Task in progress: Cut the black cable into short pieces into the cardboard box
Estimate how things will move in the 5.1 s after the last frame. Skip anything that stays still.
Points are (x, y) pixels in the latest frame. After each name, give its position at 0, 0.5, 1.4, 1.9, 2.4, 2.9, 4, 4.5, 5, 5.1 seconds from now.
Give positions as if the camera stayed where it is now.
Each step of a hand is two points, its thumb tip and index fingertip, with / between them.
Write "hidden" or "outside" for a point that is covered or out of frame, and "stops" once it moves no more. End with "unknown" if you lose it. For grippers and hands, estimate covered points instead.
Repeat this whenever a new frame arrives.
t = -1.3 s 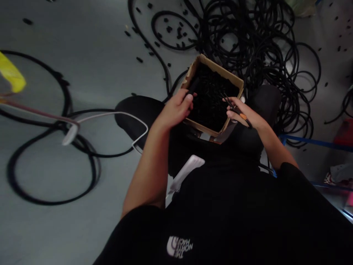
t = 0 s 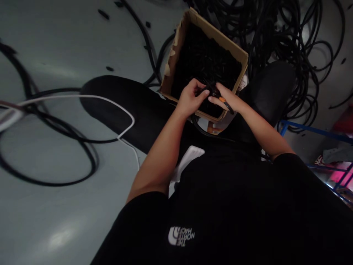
black rubber cable: (197, 125) (197, 126) (198, 127) (197, 124) (197, 118) (198, 118) (198, 126) (199, 121) (198, 118) (198, 118)
left hand: (214, 88)/(204, 89) (212, 87)/(204, 87) (213, 89)/(205, 91) (200, 80)/(200, 83) (204, 83)/(195, 82) (205, 83)/(196, 84) (215, 91)/(203, 90) (208, 85)/(201, 86) (202, 82)/(196, 83) (200, 81)/(195, 82)
right hand: (202, 98)/(210, 94) (203, 96)/(210, 96) (205, 101)/(212, 100) (211, 100)/(218, 99) (207, 100)/(207, 97) (203, 97)/(208, 96) (210, 101)/(211, 99) (213, 97)/(214, 96) (207, 99)/(209, 97) (207, 98)/(209, 97)

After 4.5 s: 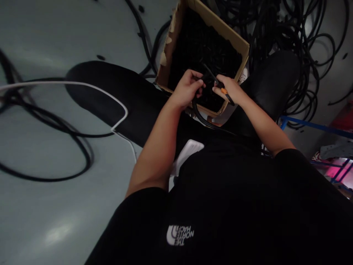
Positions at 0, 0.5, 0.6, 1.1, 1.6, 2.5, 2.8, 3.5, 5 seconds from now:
black and orange scissors: (220, 85) (216, 87) (216, 86) (216, 87) (215, 86) (215, 86) (215, 86) (214, 87) (255, 112)
left hand: (207, 76)/(200, 77) (201, 72)/(194, 74) (199, 72)/(193, 73) (208, 77)/(198, 76) (206, 76)/(198, 74) (207, 77)/(200, 76) (207, 78)/(200, 77) (208, 80)/(198, 78) unknown
right hand: (212, 90)/(213, 89) (206, 92)/(208, 90) (206, 90)/(208, 90) (206, 90)/(209, 91) (203, 89)/(207, 89) (205, 89)/(207, 89) (204, 90)/(207, 89) (205, 90)/(211, 91) (243, 118)/(238, 115)

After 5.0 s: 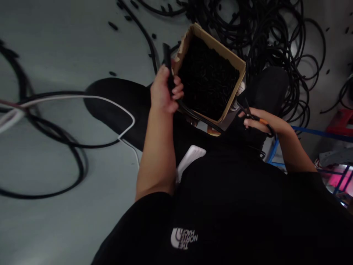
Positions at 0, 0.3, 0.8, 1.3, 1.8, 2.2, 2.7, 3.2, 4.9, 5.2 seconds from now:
black rubber cable: hidden (194, 123) (196, 124) (200, 124) (201, 123) (201, 119) (201, 122) (203, 126) (202, 123) (204, 118)
black and orange scissors: (254, 117) (219, 102) (216, 97) (215, 103) (216, 104) (214, 98) (214, 98) hidden (216, 107) (213, 114)
right hand: (243, 123)/(238, 120) (214, 105)/(212, 99) (210, 101)/(209, 99) (212, 105)/(212, 106) (213, 107)/(212, 107) (209, 103)/(208, 102) (209, 102)/(210, 103) unknown

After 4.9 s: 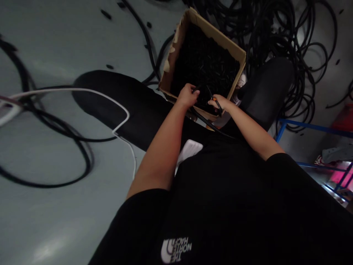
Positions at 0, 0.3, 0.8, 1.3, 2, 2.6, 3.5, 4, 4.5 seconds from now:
black rubber cable: (201, 118) (202, 113) (212, 108) (202, 109) (200, 111) (199, 118) (200, 119) (204, 114) (196, 104)
black and orange scissors: (215, 102) (211, 109) (267, 136) (227, 92) (213, 90) (214, 93) (217, 97) (215, 98) (212, 107)
left hand: (199, 93)/(197, 89) (199, 74)/(194, 79) (184, 60)/(184, 60) (196, 63)/(193, 72) (202, 73)/(197, 78) (212, 86)/(202, 89) (210, 89)/(201, 91) (205, 87)/(201, 90) (170, 58)/(178, 72)
right hand: (207, 104)/(210, 103) (201, 112)/(203, 110) (261, 142)/(256, 141) (217, 103)/(217, 87) (207, 97)/(205, 88) unknown

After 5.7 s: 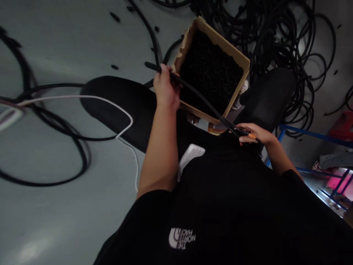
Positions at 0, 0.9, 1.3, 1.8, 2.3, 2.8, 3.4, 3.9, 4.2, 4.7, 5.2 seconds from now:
black rubber cable: (201, 97) (200, 109) (200, 102) (205, 99) (200, 99) (201, 97) (207, 94) (205, 95) (203, 104) (202, 102) (201, 100)
black and orange scissors: (244, 132) (248, 137) (248, 135) (246, 131) (243, 131) (242, 128) (243, 126) (247, 125) (243, 128) (243, 129) (247, 129)
left hand: (161, 61)/(170, 71) (167, 64)/(170, 71) (170, 61)/(175, 65) (167, 60)/(176, 67) (173, 58)/(173, 68) (167, 57)/(176, 72) (168, 62)/(170, 70) (175, 74)/(171, 57) (167, 63)/(177, 60) (169, 63)/(170, 64) (161, 61)/(167, 63)
right hand: (237, 141)/(229, 134) (240, 149)/(232, 143) (243, 147)/(233, 141) (238, 142)/(229, 135) (235, 142)/(228, 131) (234, 140)/(229, 132) (238, 135)/(226, 132) (246, 132)/(231, 131) (238, 137)/(229, 132) (236, 139)/(227, 134) (242, 139)/(229, 133)

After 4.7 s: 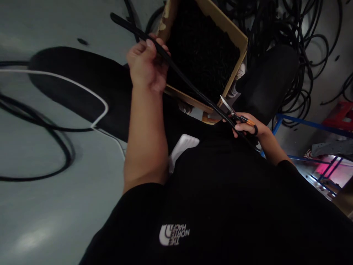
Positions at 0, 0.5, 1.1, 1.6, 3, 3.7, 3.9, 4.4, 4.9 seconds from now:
black rubber cable: (193, 87) (192, 84) (191, 83) (189, 86) (212, 105) (212, 103) (212, 103) (213, 101) (215, 102)
black and orange scissors: (240, 118) (244, 118) (243, 119) (244, 120) (209, 60) (216, 57) (215, 58) (211, 63) (210, 71)
left hand: (149, 36)/(151, 36) (138, 31)/(145, 33) (144, 26)/(152, 43) (149, 34)/(154, 24) (216, 92)/(205, 81) (208, 81)/(203, 84) (208, 81)/(204, 85) (207, 69)/(195, 65) (206, 82)/(200, 79)
right hand: (232, 129)/(223, 123) (238, 128)/(225, 122) (238, 130)/(228, 124) (238, 131)/(230, 126) (186, 73)/(192, 54) (197, 65)/(200, 51) (194, 67)/(196, 53) (190, 72)/(196, 58) (195, 83)/(195, 69)

